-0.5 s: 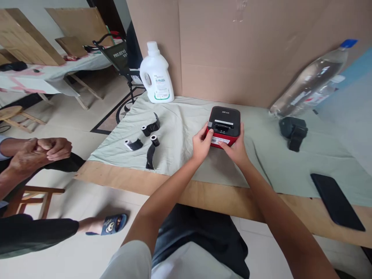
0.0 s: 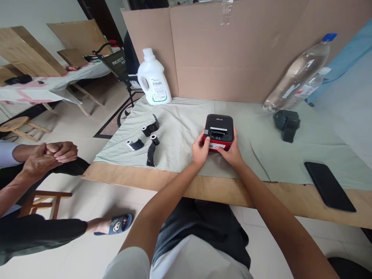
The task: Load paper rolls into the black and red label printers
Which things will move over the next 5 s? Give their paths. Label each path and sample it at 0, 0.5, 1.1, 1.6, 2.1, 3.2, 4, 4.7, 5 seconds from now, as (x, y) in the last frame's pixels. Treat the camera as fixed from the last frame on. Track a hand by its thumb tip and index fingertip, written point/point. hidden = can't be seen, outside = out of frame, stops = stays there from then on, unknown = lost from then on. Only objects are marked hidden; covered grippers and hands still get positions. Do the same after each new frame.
red label printer with black lid: (219, 133) (218, 132) (219, 131) (219, 130) (218, 131) (214, 131) (211, 128) (214, 125) (215, 133)
paper roll with black strip: (149, 129) (149, 129) (149, 129) (149, 129) (149, 129) (149, 129) (149, 128) (149, 117) (186, 126)
paper roll with black strip: hidden hidden hidden hidden hidden (203, 115) (157, 131) stops
left hand: (207, 135)/(206, 128) (208, 139)/(207, 131) (206, 139)/(206, 134) (209, 138)/(206, 135) (212, 141)/(206, 137) (213, 141)/(208, 134) (215, 142)/(209, 134) (211, 143)/(209, 134) (206, 139)/(200, 128)
right hand: (216, 146)/(233, 126) (214, 147)/(233, 127) (215, 147)/(231, 129) (217, 145)/(232, 127) (234, 130)/(234, 117) (197, 119)/(195, 111) (155, 126)/(157, 120) (155, 108)/(156, 104) (194, 112)/(195, 114)

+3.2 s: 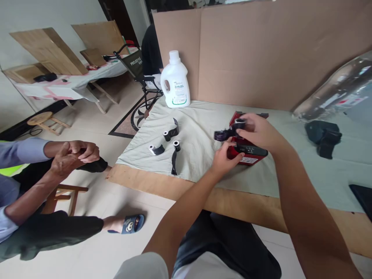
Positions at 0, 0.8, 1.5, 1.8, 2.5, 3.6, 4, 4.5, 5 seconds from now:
paper roll with black strip: (170, 134) (170, 134) (175, 124) (224, 140) (245, 146) (254, 154) (253, 154) hidden hidden
paper roll with black strip: (237, 126) (178, 137) stops
left hand: (243, 154)/(237, 145) (245, 155)/(238, 145) (240, 155)/(237, 145) (237, 151)/(229, 139) (237, 156)/(246, 153) (244, 159)/(254, 157) (241, 161)/(251, 158) (239, 155)/(240, 141) (238, 156)/(240, 143)
right hand: (229, 130)/(227, 121) (177, 132)/(178, 125) (182, 116)/(184, 111) (234, 125)/(232, 126) (246, 137)/(239, 136) (265, 131)/(262, 129) (261, 140)/(258, 129) stops

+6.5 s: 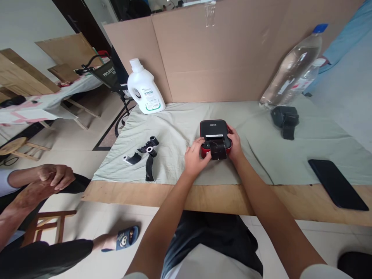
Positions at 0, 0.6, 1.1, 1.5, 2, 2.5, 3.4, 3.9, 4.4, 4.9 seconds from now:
red label printer with black lid: (215, 138) (216, 138) (216, 138) (216, 138) (216, 138) (216, 138) (202, 124) (157, 111) (157, 115) (157, 115)
left hand: (208, 152)/(206, 141) (209, 151)/(205, 138) (210, 151)/(205, 138) (211, 151)/(205, 138) (209, 152)/(203, 137) (209, 153)/(202, 138) (195, 139)/(187, 120) (155, 117)/(151, 108) (149, 123)/(139, 107) (213, 189)/(215, 171)
right hand: (227, 135)/(226, 126) (228, 134)/(226, 126) (226, 135)/(226, 126) (227, 134)/(226, 126) (229, 132)/(226, 127) (228, 133)/(225, 126) (212, 120)/(208, 119) unknown

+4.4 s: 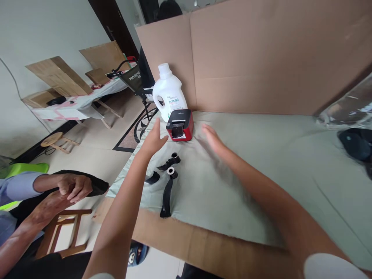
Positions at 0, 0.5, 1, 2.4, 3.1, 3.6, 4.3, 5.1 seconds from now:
small black label printer: (356, 144) (356, 144) (351, 141) (250, 160) (253, 165) (254, 166) (256, 166) (263, 165)
paper roll with black strip: hidden hidden hidden hidden hidden hidden (257, 162) (268, 162)
left hand: (173, 138)/(163, 118) (258, 248)/(258, 218) (264, 264)/(269, 238) (265, 268)/(268, 243) (244, 161)/(243, 150) (244, 162)/(243, 150) (246, 150)/(244, 147) (258, 158)/(262, 159)
right hand: (209, 131)/(206, 127) outside (345, 149)/outside (248, 168)/(272, 152) (282, 164)/(269, 156) stops

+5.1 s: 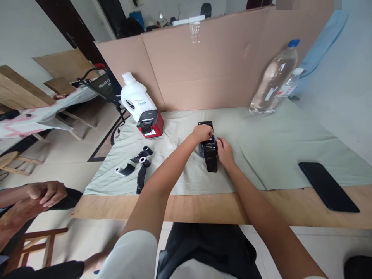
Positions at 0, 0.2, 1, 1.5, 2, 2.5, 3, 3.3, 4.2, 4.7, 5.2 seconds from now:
small black label printer: (208, 142) (208, 143) (205, 147) (203, 146) (202, 150) (202, 150) (202, 145) stops
paper roll with black strip: (145, 162) (145, 162) (143, 161) (141, 160) (147, 161) (191, 162) (203, 149) (206, 145) (207, 147) stops
paper roll with black strip: (209, 139) (209, 140) (157, 155) stops
left hand: (208, 139)/(210, 139) (207, 143)/(210, 140) (159, 157)/(156, 152) (145, 161)/(144, 156) (147, 163)/(138, 154) (195, 168)/(193, 157) (204, 158)/(196, 142) (209, 158)/(204, 146) (209, 158)/(214, 157) stops
right hand: (218, 139)/(215, 138) (218, 139)/(214, 139) (221, 138)/(217, 138) (220, 138)/(217, 139) (209, 144)/(208, 144) (193, 163)/(191, 151) (206, 150)/(203, 144) (209, 137)/(205, 135) (208, 126)/(211, 121) (209, 130)/(211, 128) (208, 139)/(211, 135)

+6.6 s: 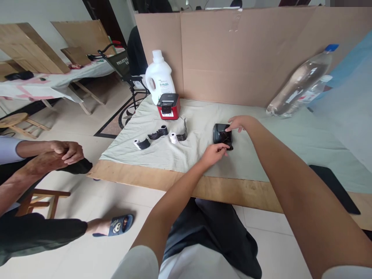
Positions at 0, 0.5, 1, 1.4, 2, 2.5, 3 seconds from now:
small black label printer: (222, 135) (221, 133) (222, 134) (223, 134) (223, 135) (286, 122) (289, 125)
left hand: (225, 148)/(230, 148) (224, 149)/(231, 148) (224, 150)/(230, 150) (226, 153)/(232, 152) (217, 145)/(219, 131) (279, 131)/(280, 119) (286, 132)/(285, 121)

